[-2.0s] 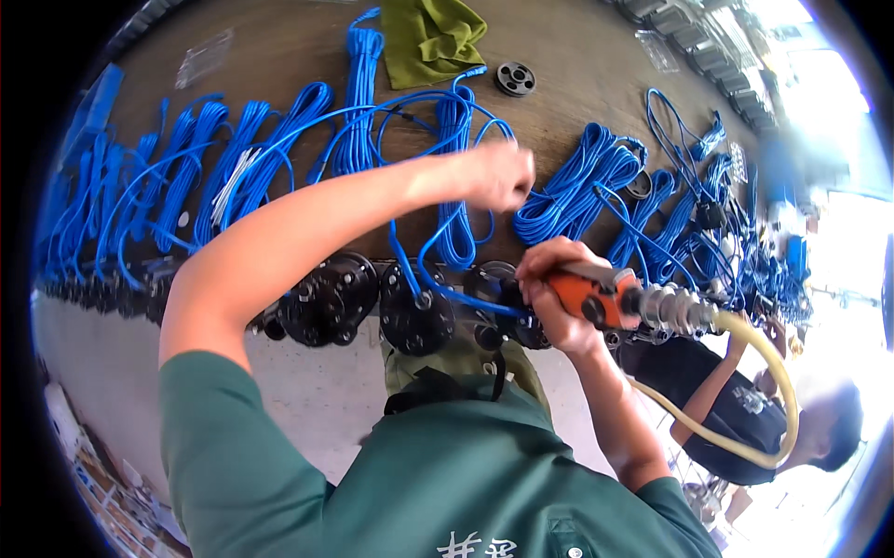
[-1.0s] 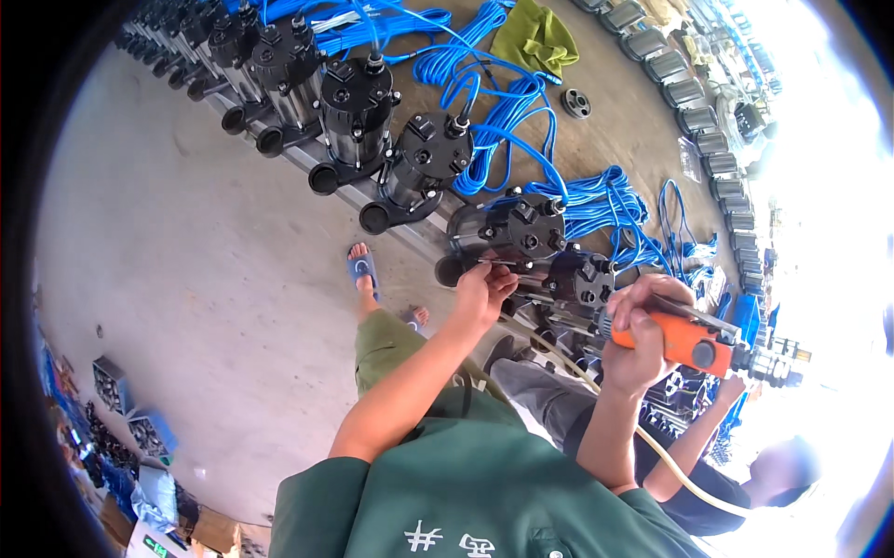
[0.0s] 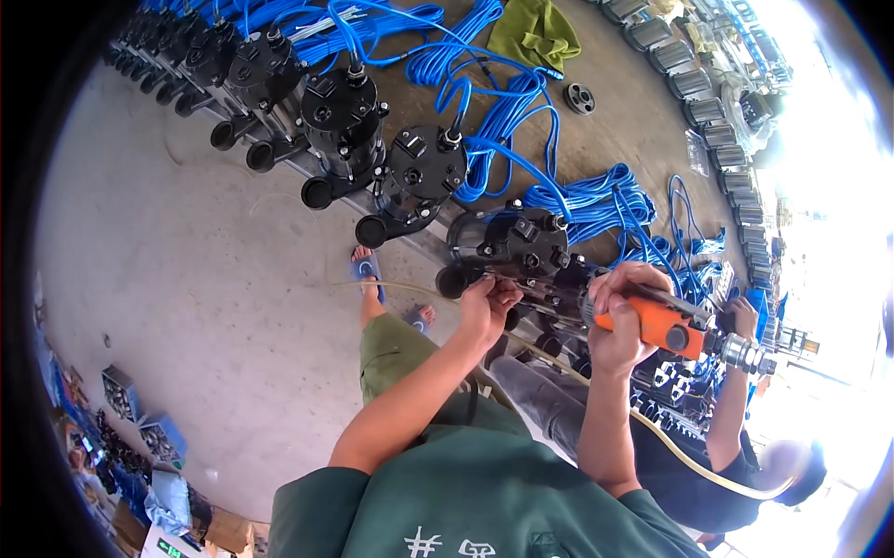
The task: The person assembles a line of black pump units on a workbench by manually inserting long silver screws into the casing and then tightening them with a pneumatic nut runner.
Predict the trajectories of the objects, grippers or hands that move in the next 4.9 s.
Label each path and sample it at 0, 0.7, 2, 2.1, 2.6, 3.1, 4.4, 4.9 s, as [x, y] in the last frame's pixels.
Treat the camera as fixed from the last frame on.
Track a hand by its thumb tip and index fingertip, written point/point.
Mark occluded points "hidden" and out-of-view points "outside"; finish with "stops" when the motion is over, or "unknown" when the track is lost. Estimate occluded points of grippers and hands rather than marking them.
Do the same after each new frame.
orange pneumatic nut runner: [659, 324] [640, 307] [681, 238] [653, 220] [647, 284] [657, 307] [721, 407] [714, 328]
left hand: [491, 276]/[500, 273] [487, 275]/[497, 274] [493, 267]/[469, 229] [499, 267]/[475, 237] [490, 273]/[464, 210] [500, 280]/[470, 210] [472, 273]/[460, 220] [502, 302]/[509, 215]
right hand: [610, 299]/[631, 274] [582, 283]/[593, 266] [644, 219]/[648, 211] [620, 212]/[624, 204] [605, 255]/[613, 241] [605, 278]/[622, 252] [695, 361]/[719, 344] [677, 312]/[694, 283]

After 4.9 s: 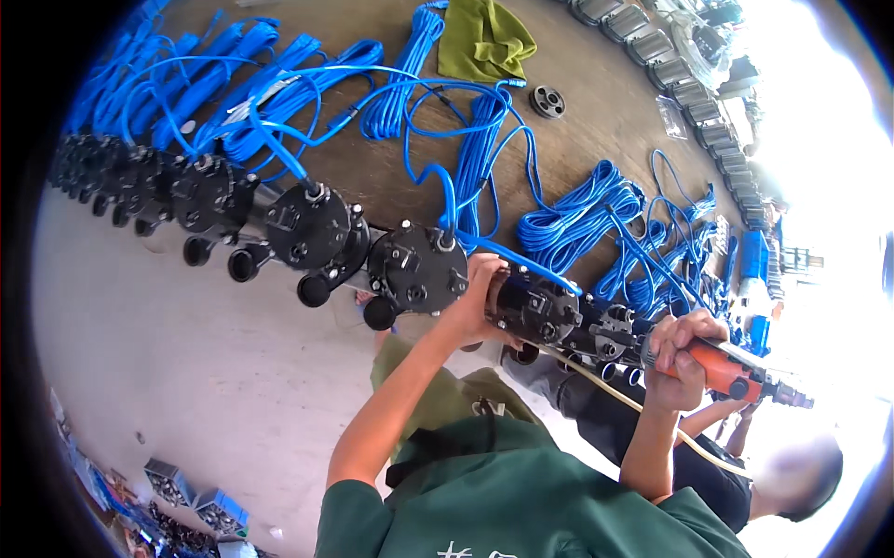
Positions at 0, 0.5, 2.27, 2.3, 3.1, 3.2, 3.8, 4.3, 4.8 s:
orange pneumatic nut runner: [719, 368] [697, 331] [674, 388] [669, 374] [729, 405] [727, 408] [729, 363] [698, 351] [699, 346]
left hand: [517, 345]/[506, 263] [507, 305]/[501, 270] [511, 314]/[511, 307] [511, 314]/[511, 307] [609, 239]/[605, 231] [575, 244]/[572, 241] [542, 297]/[550, 312] [551, 304]/[550, 304] [535, 286]/[542, 291]
right hand: [685, 358]/[699, 326] [670, 332]/[688, 306] [635, 380]/[653, 365] [627, 368]/[644, 355] [711, 380]/[720, 365] [710, 382]/[716, 372] [700, 334]/[708, 333] [666, 321]/[678, 313] [667, 317]/[675, 312]

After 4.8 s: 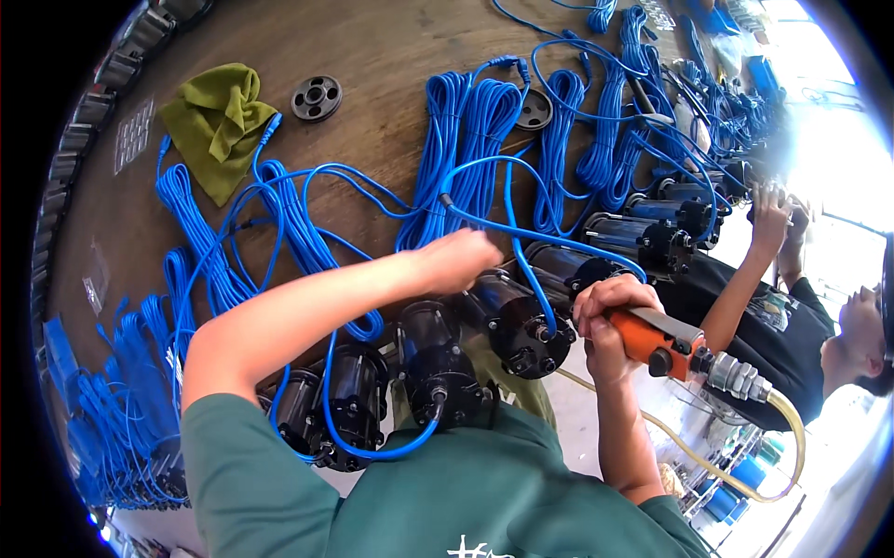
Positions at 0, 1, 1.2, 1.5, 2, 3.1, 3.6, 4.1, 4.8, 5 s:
orange pneumatic nut runner: [654, 340] [591, 389] [583, 373] [711, 463] [711, 405] [663, 382] [639, 372] [563, 376] [634, 358] [615, 285]
left hand: [467, 277]/[478, 276] [464, 296]/[465, 292] [460, 295]/[460, 293] [401, 263]/[386, 257] [521, 323]/[530, 316] [519, 301]/[522, 293] [534, 311]/[533, 309] [523, 305]/[456, 319] [499, 295]/[455, 288] [505, 302]/[455, 307]
right hand: [592, 317]/[605, 298] [522, 365]/[529, 362] [516, 353]/[515, 346] [632, 436]/[664, 420] [670, 402]/[680, 383] [612, 374]/[622, 361] [585, 371]/[583, 366] [516, 391]/[505, 392] [590, 402]/[592, 397] [582, 323]/[586, 312]

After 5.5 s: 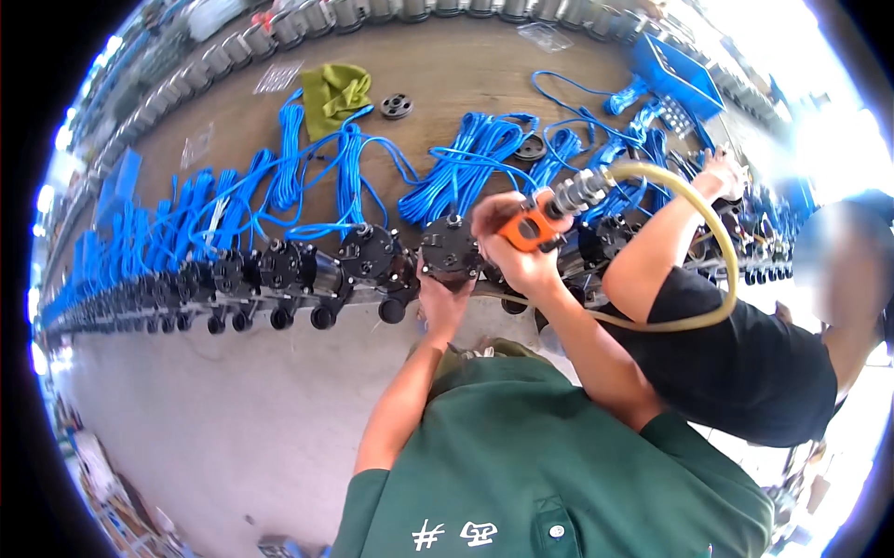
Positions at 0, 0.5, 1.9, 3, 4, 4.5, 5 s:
orange pneumatic nut runner: [531, 227] [524, 226] [461, 173] [559, 235] [672, 261] [654, 199] [606, 213]
left hand: [468, 282]/[419, 258] [481, 281]/[424, 241] [506, 290]/[497, 288] [496, 284]/[493, 280] [508, 224]/[511, 221] [513, 250]/[521, 257] [515, 251]/[520, 253]
right hand: [482, 236]/[476, 217] [475, 243]/[464, 209] [420, 185]/[412, 161] [517, 239]/[514, 225] [618, 236]/[633, 222] [608, 197]/[621, 184] [569, 197]/[574, 191]

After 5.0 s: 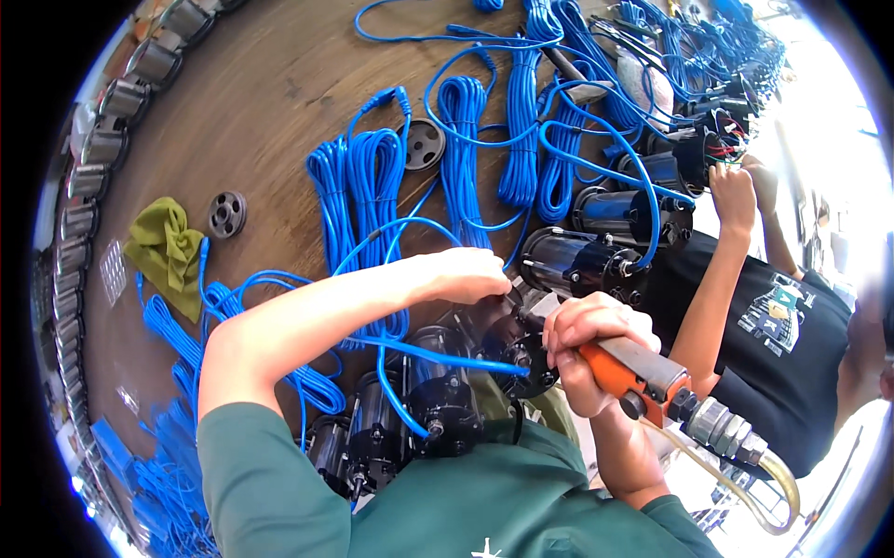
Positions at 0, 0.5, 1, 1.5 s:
orange pneumatic nut runner: [631, 377] [636, 347] [638, 355] [647, 343]
left hand: [485, 294]/[491, 291] [492, 290]/[500, 293] [493, 287]/[502, 290] [369, 227]/[363, 212]
right hand: [561, 341]/[567, 329] [566, 329]/[578, 298] [577, 331]/[593, 307] [587, 325]/[599, 294]

